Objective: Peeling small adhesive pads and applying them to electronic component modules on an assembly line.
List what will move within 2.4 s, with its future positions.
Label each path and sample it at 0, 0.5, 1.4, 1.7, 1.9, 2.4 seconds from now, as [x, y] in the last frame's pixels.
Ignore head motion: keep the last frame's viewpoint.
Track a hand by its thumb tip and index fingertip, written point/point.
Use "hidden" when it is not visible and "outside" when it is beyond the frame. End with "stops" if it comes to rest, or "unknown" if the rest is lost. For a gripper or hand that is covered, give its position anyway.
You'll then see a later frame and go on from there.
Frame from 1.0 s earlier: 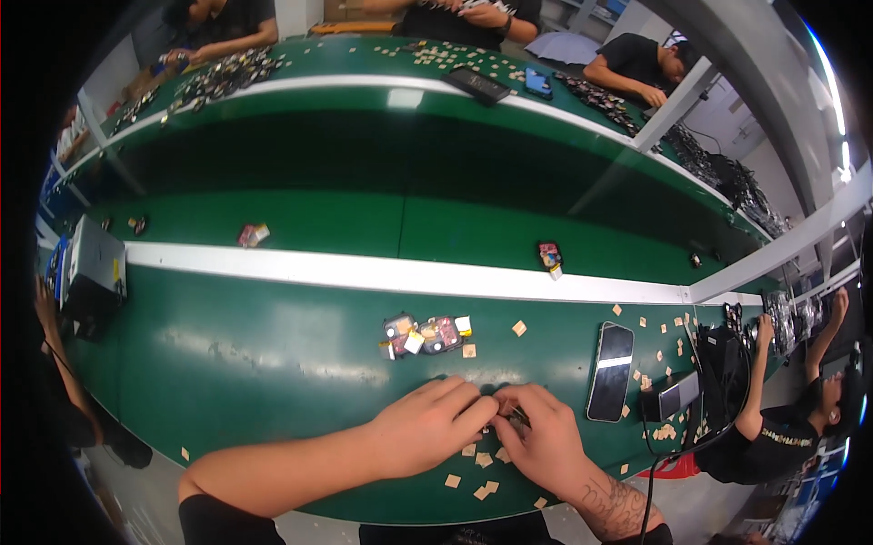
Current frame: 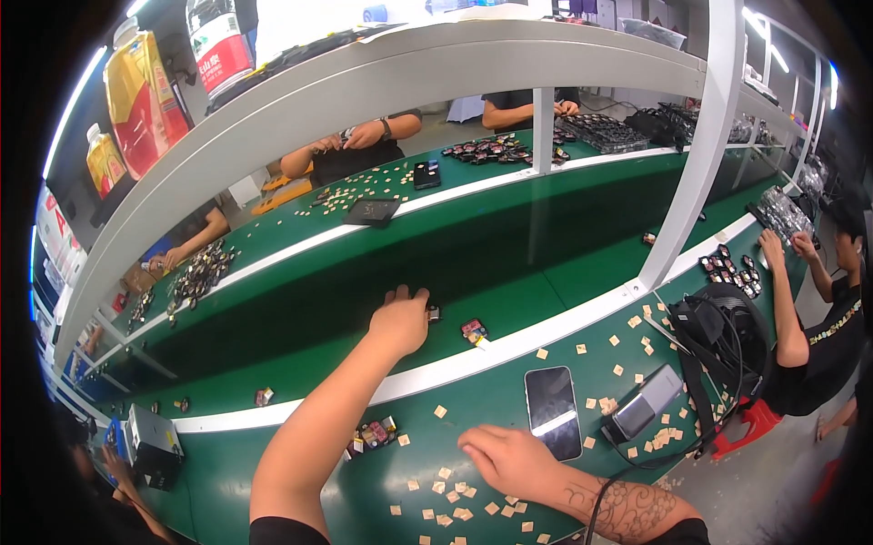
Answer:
small black electronic module with red circuit board: [475, 331] [481, 342] [462, 461] [464, 460] [466, 460] [466, 468]
left hand: [418, 319]/[422, 300] [466, 358]/[477, 343] [453, 483]/[448, 450] [451, 481]/[448, 450] [451, 482]/[449, 451] [447, 494]/[451, 468]
right hand: [470, 446]/[465, 441] [481, 433]/[470, 427] [488, 471]/[473, 458] [496, 472]/[478, 458] [480, 467]/[474, 453] [471, 473]/[466, 457]

